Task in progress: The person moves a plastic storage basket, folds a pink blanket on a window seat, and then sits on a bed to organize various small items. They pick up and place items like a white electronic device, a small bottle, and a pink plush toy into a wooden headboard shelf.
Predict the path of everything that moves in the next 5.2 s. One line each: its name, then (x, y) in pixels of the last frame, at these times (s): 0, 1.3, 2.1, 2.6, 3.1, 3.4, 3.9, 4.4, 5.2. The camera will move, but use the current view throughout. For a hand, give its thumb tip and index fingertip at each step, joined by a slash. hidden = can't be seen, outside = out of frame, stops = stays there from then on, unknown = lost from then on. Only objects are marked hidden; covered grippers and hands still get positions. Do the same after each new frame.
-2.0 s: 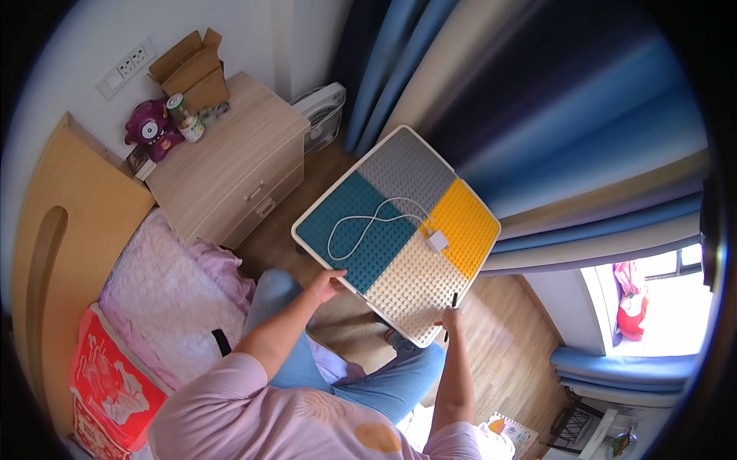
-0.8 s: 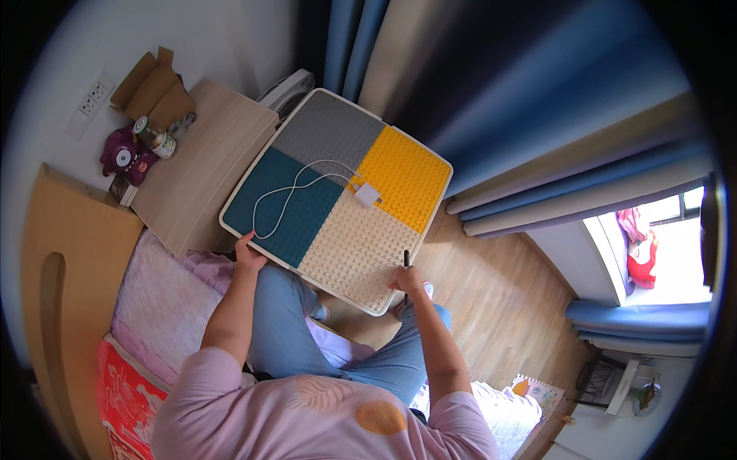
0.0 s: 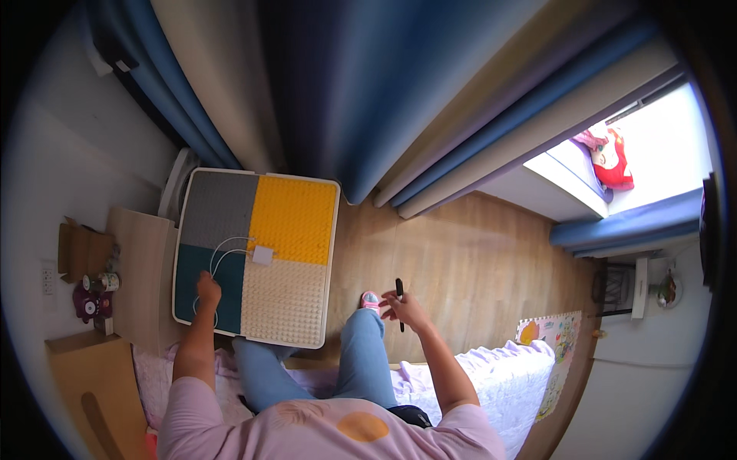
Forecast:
white charger with cable: (260, 255) (445, 364) (622, 318) (625, 286) (626, 276) (629, 242) (626, 220) (618, 227) (619, 204)
black and white marker pen: (401, 299) (454, 341) (625, 309) (616, 282) (632, 278) (633, 247) (630, 229) (622, 240) (627, 211)
pink polka-dot blanket: (591, 139) (591, 139) (591, 139) (591, 139) (591, 139) (591, 139) (591, 139) (584, 125) (582, 145)
left hand: (211, 279)/(209, 277) (450, 397)/(452, 376) (612, 320)/(604, 330) (621, 286)/(618, 286) (623, 223)/(619, 224) (616, 186)/(611, 188) (571, 122)/(562, 123) (556, 110)/(557, 114) (581, 158)/(580, 164)
right hand: (389, 296)/(382, 296) (453, 363)/(445, 362) (624, 313)/(622, 304) (618, 288)/(617, 276) (632, 278)/(630, 283) (634, 248)/(632, 251) (629, 227)/(629, 233) (622, 237)/(620, 243) (626, 209)/(626, 215)

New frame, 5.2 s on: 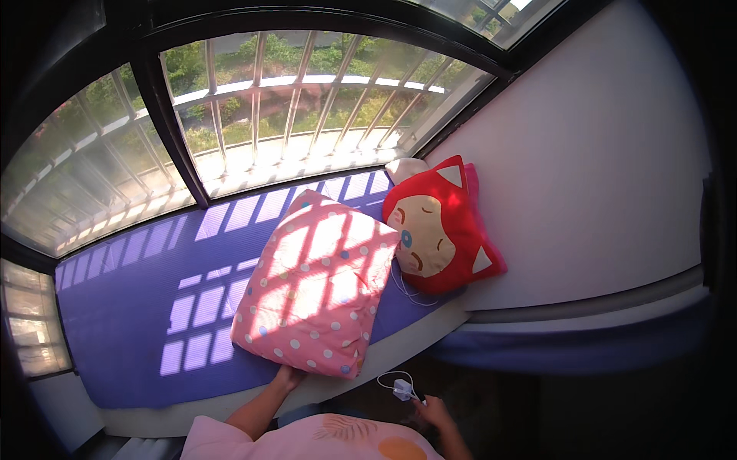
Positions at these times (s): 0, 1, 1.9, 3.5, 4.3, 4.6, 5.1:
white charger with cable: (402, 389) (393, 379) (408, 406) (325, 429) (316, 429) (314, 425) (321, 425)
black and white marker pen: (420, 398) (418, 390) (425, 407) (348, 432) (339, 429) (335, 427) (341, 429)
pink polka-dot blanket: (318, 284) (271, 334) (217, 350) (171, 370) (166, 368) (160, 373) (112, 390)
left hand: (294, 349)/(306, 346) (225, 334)/(220, 322) (266, 351)/(247, 329) (151, 405)/(142, 400) (142, 401)/(133, 391) (140, 404)/(135, 396) (86, 412)/(77, 407)
right hand: (414, 400)/(418, 405) (409, 392)/(413, 398) (417, 410)/(421, 415) (339, 435)/(347, 440) stops

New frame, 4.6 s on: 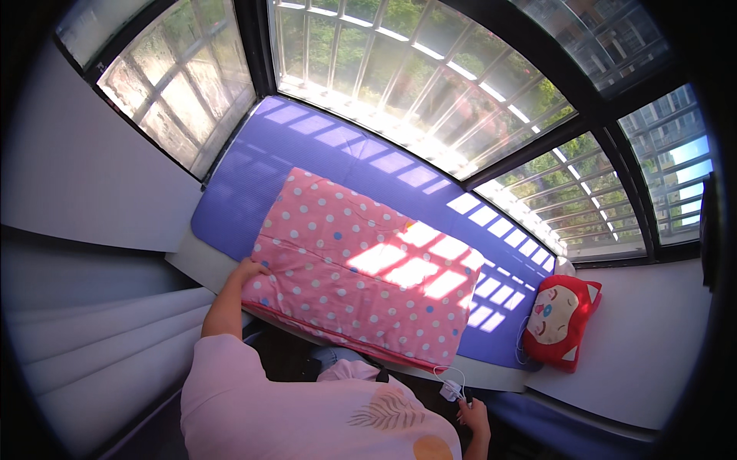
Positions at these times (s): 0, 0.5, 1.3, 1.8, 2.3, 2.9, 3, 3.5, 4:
white charger with cable: (450, 389) (456, 391) (444, 397) (448, 384) (450, 385) (440, 458) outside outside outside
black and white marker pen: (469, 397) (471, 400) (459, 406) (462, 394) (462, 400) outside outside outside outside
pink polka-dot blanket: (360, 271) (299, 246) (344, 258) (320, 252) (294, 254) (415, 385) (415, 385) hidden hidden
left hand: (269, 270)/(264, 259) (200, 229)/(189, 213) (285, 235)/(265, 223) (255, 236)/(242, 217) (294, 260)/(280, 242) (435, 455)/(442, 452) outside/(433, 459) outside outside
right hand: (460, 402)/(461, 409) (463, 404)/(462, 411) (452, 407)/(451, 414) (455, 399)/(454, 406) (452, 398)/(447, 406) outside outside outside outside

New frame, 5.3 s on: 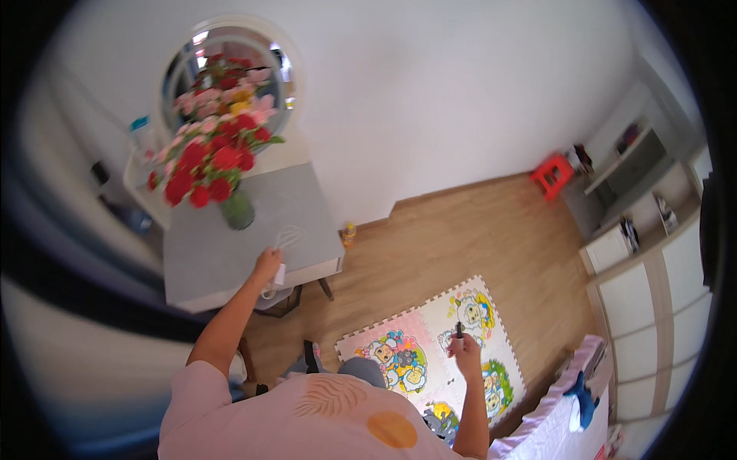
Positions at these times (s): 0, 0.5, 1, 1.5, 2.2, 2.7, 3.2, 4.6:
white charger with cable: (278, 273) (264, 212) hidden hidden hidden hidden hidden hidden
black and white marker pen: (459, 333) (497, 377) (517, 253) (530, 338) (591, 249) (580, 324) hidden (626, 392)
left hand: (279, 249)/(276, 255) (260, 218)/(251, 215) (378, 190)/(376, 190) (514, 176)/(511, 177) (638, 173)/(640, 174) (652, 202)/(653, 204) (672, 250)/(672, 251) (643, 352)/(641, 352)
right hand: (455, 342)/(452, 340) (497, 365)/(495, 367) (519, 257)/(518, 260) (523, 333)/(520, 335) (591, 251)/(589, 254) (578, 322)/(577, 319) (611, 334)/(610, 336) (626, 391)/(624, 392)

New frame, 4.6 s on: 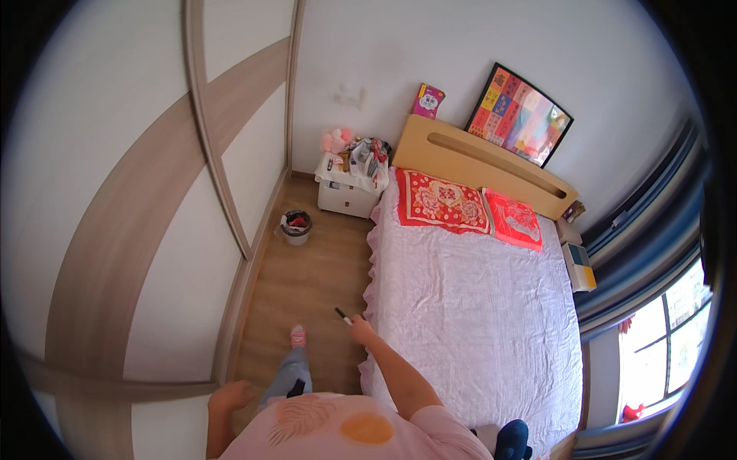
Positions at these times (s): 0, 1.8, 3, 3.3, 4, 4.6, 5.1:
black and white marker pen: (346, 317) (382, 210) hidden hidden (381, 167) stops
stack of white papers: hidden (369, 164) (366, 163) (369, 160) (395, 178) (404, 176) (453, 146)
left hand: (251, 395)/(248, 390) (339, 233)/(339, 235) (368, 229)/(367, 229) (372, 216)/(370, 216) (398, 180)/(393, 178) (406, 181)/(397, 174) (394, 195)/(391, 192)
right hand: (349, 325)/(351, 325) (388, 212)/(390, 216) (372, 167)/(368, 167) (375, 166)/(373, 164) (400, 168)/(395, 171) (406, 174)/(400, 174) (454, 148)/(456, 144)

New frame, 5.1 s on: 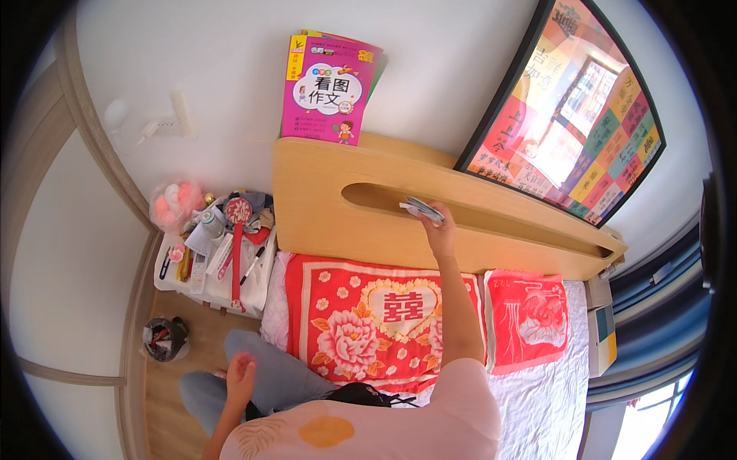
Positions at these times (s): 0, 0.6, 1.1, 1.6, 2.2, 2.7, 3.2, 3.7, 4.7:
stack of white papers: (421, 209) (432, 211) (432, 212) (429, 203) (445, 211) stops
small white and pink box: (220, 256) (220, 256) (220, 256) (220, 256) (220, 256) (220, 256) (220, 256) (220, 256) (212, 306)
left hand: (254, 364)/(251, 354) (263, 368)/(267, 367) (274, 371)/(276, 368) (286, 380)/(285, 374) (228, 364)/(231, 362) (222, 383)/(221, 379) (235, 383)/(235, 377) (238, 377)/(239, 373) (208, 324)/(199, 311)
right hand: (421, 215)/(429, 205) (440, 199)/(440, 193) (442, 201)/(447, 195) (414, 195)/(451, 188) (358, 252)/(360, 251) (413, 185)/(430, 165) (392, 178)/(403, 159) (375, 174)/(383, 157) (230, 304)/(216, 288)

